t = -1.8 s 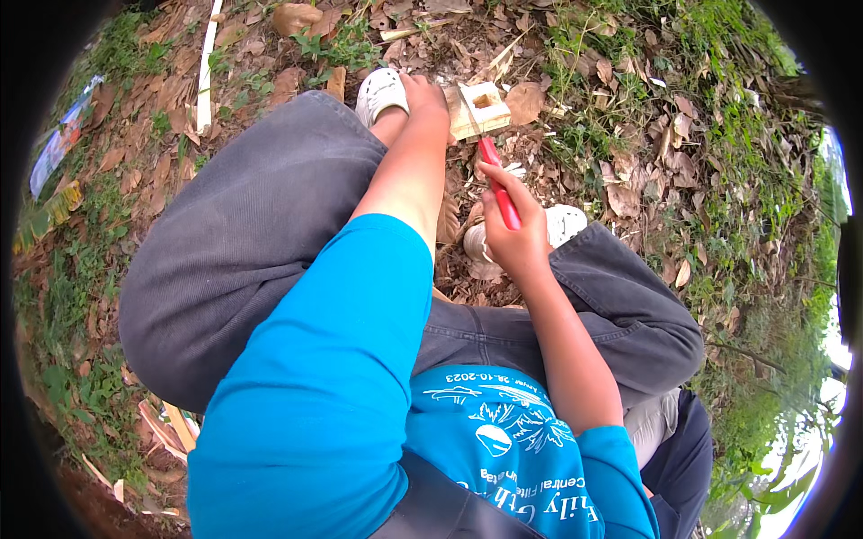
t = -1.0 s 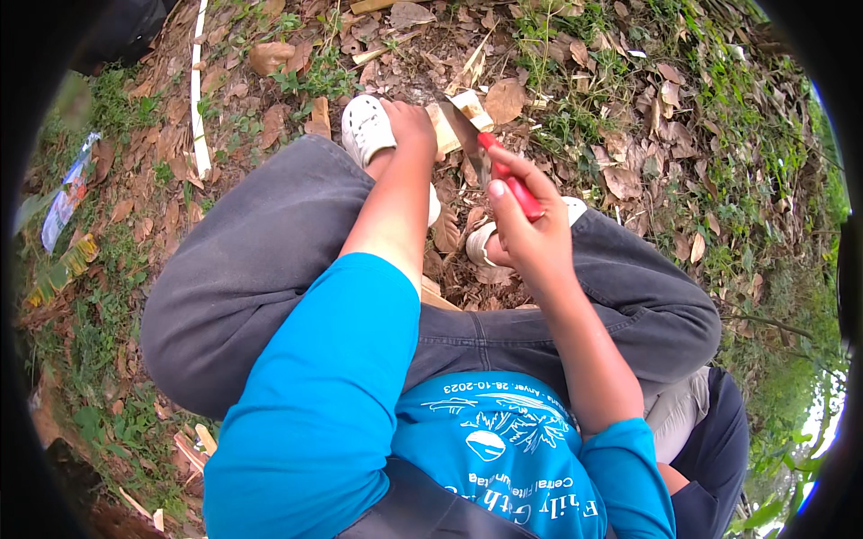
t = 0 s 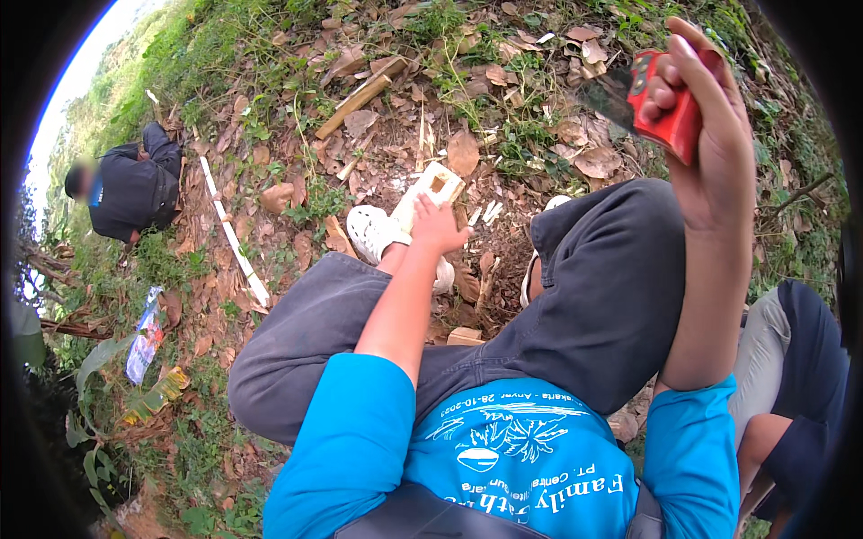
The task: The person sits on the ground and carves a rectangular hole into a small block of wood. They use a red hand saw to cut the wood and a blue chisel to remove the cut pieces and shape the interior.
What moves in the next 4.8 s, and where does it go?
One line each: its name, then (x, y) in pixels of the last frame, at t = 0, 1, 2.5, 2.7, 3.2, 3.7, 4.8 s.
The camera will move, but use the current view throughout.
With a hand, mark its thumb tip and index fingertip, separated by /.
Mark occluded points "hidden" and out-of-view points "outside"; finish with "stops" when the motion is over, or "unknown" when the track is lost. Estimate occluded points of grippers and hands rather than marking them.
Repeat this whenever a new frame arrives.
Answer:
wooden block with rectangular hole: (422, 202) (375, 234) (339, 255) (387, 240) (415, 224) (428, 227) (443, 228)
red-handled hand saw: (634, 97) (603, 80) (636, 215) (638, 192) stops
blue-handled chisel: hidden hidden (618, 287) (624, 286) (629, 271) (657, 284) (446, 197)
left hand: (465, 224)/(440, 204) (183, 225)/(185, 208) (380, 264)/(374, 239) (401, 260)/(369, 227) (427, 266)/(394, 244) (442, 270)/(389, 227) (472, 239)/(437, 247)
right hand: (681, 56)/(660, 25) outside (647, 278)/(654, 282) (618, 294)/(630, 286) (619, 280)/(623, 296) (661, 293)/(648, 308) (460, 190)/(450, 182)

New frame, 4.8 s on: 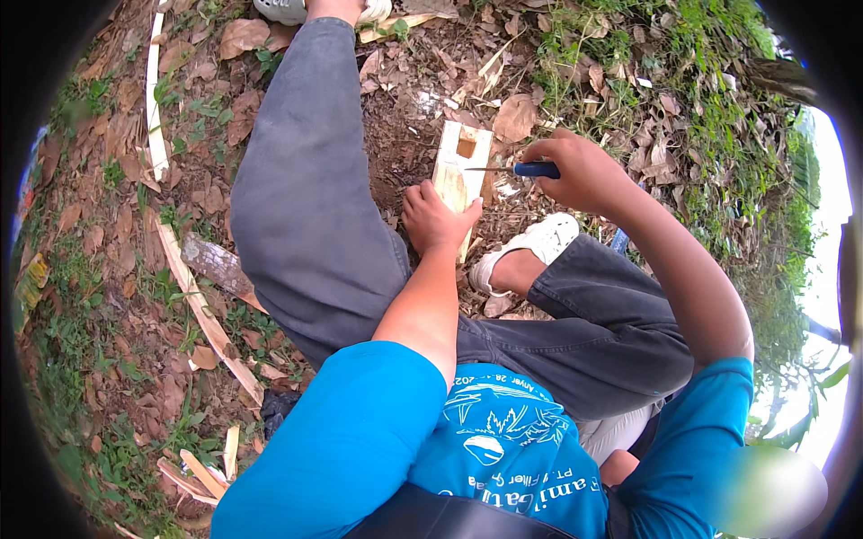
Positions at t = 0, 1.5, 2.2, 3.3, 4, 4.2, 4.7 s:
blue-handled chisel: (515, 170) (513, 165) (509, 165) (485, 190) (497, 149) (495, 197) (514, 180)
right hand: (544, 181)/(532, 161) (533, 149)/(528, 159) (525, 165)/(516, 159) (498, 209)/(497, 204) (492, 172)/(499, 153) (510, 212)/(504, 193) (534, 180)/(524, 175)

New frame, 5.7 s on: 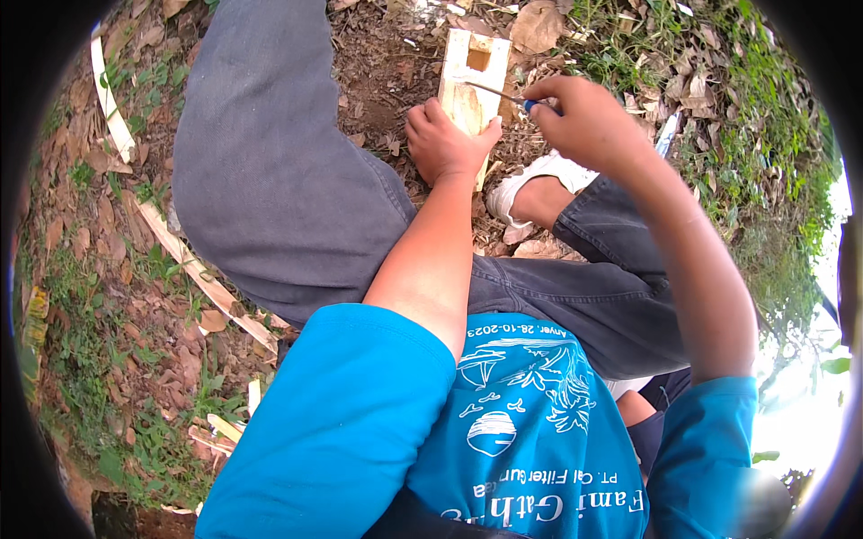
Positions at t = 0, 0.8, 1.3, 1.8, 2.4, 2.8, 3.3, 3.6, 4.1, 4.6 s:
blue-handled chisel: (520, 102) (484, 147) (518, 104) (533, 94) (501, 126) (517, 110) (771, 347) (742, 340) (666, 267) (613, 227)
left hand: (491, 122)/(437, 108) (490, 118)/(435, 107) (492, 123)/(438, 108) (492, 123)/(440, 108) (487, 122)/(435, 105) (489, 121)/(431, 101) (653, 304)/(676, 244) outside (633, 536)/(635, 537) (611, 504)/(621, 506)
right hand: (539, 105)/(532, 94) (483, 167)/(492, 142) (539, 122)/(526, 104) (557, 102)/(542, 91) (509, 145)/(508, 126) (511, 133)/(525, 109) (753, 366)/(776, 346) (733, 349)/(749, 335) (604, 244)/(611, 234) (606, 229)/(613, 227)

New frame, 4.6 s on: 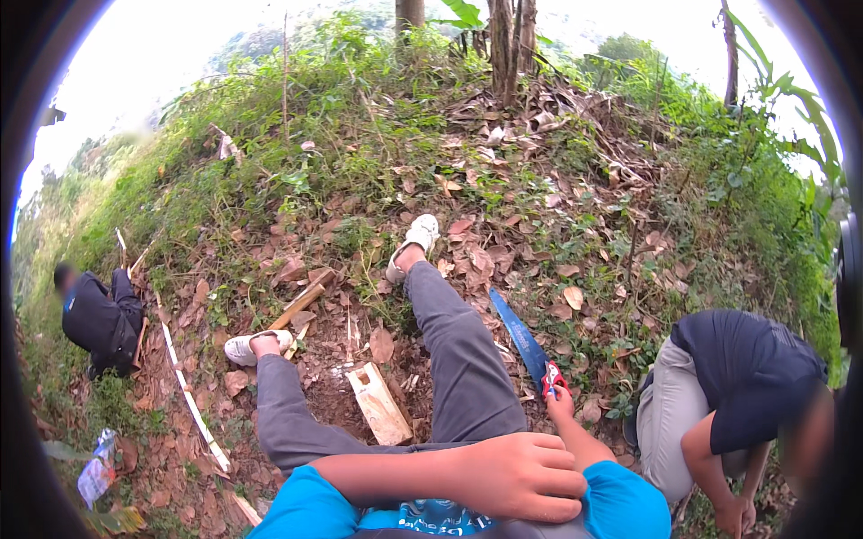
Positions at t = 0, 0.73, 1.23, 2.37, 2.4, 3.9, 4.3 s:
wooden block with rectangular hole: (379, 404) (379, 404) (365, 411) (346, 397) (345, 395) (343, 389) (351, 385)
red-handled hand saw: (527, 346) (527, 346) (527, 346) (527, 346) (527, 346) (527, 346) (516, 324)
blue-handled chisel: (550, 384) (530, 412) (542, 403) hidden hidden hidden hidden
left hand: (555, 513)/(576, 503) outside (392, 413)/(361, 397) (336, 416)/(329, 391) (333, 414)/(327, 391) (344, 421)/(319, 391) (354, 419)/(324, 389)
right hand: (547, 391)/(553, 383) (526, 425)/(530, 415) (534, 415)/(543, 401) (539, 395)/(549, 379) (539, 395)/(549, 379) (516, 393)/(534, 392) (531, 371)/(540, 375)

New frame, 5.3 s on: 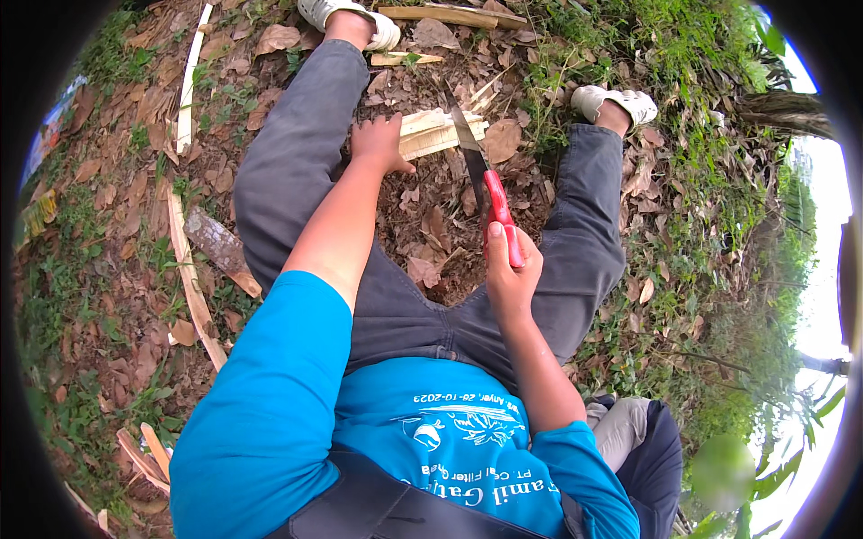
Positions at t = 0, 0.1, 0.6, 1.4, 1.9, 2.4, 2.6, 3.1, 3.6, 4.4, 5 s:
wooden block with rectangular hole: (426, 135) (422, 135) (434, 134) (434, 137) (439, 137) (439, 135) (440, 136) (440, 140) stops
red-handled hand saw: (479, 168) (482, 165) (507, 185) (492, 164) (471, 174) (460, 157) (471, 169) (487, 176) (484, 175) (463, 162) (483, 208)
left hand: (407, 173)/(396, 116) (418, 169)/(406, 112) (421, 164)/(402, 125) (416, 157)/(408, 129) (417, 154)/(411, 133) (418, 156)/(409, 128) (427, 165)/(406, 125) (423, 173)/(409, 123) stops
right hand: (491, 223)/(493, 252) (492, 226)/(494, 254) (488, 245)/(492, 272) (488, 232)/(501, 192) (524, 276)/(535, 234) (482, 221)/(493, 188) (481, 228)/(491, 193) (479, 233)/(489, 193) (495, 238)/(505, 199) (481, 211)/(491, 177) (516, 274)/(526, 236)

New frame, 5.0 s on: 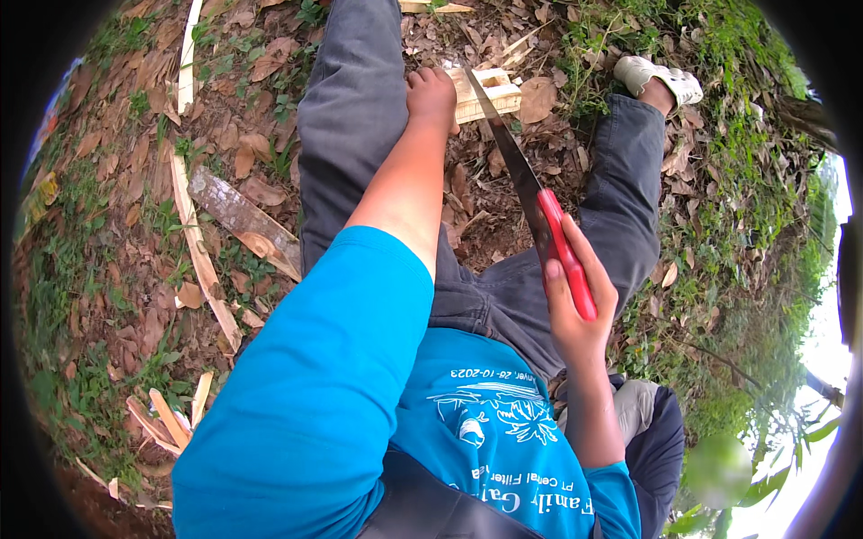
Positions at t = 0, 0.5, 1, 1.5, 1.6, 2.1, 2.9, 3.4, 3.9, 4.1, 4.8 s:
red-handled hand saw: (530, 189) (511, 163) (506, 128) (535, 217) (527, 174) (513, 178) (523, 189) (505, 131) (548, 201) (508, 125) (508, 140)
right hand: (548, 254)/(563, 211) (517, 232)/(532, 192) (523, 180)/(532, 145) (549, 299)/(569, 254) (539, 233)/(553, 193) (520, 253)/(536, 214) (533, 263)/(550, 223) (518, 189)/(529, 152) (573, 278)/(585, 238) (533, 177)/(541, 142) (516, 206)/(531, 171)

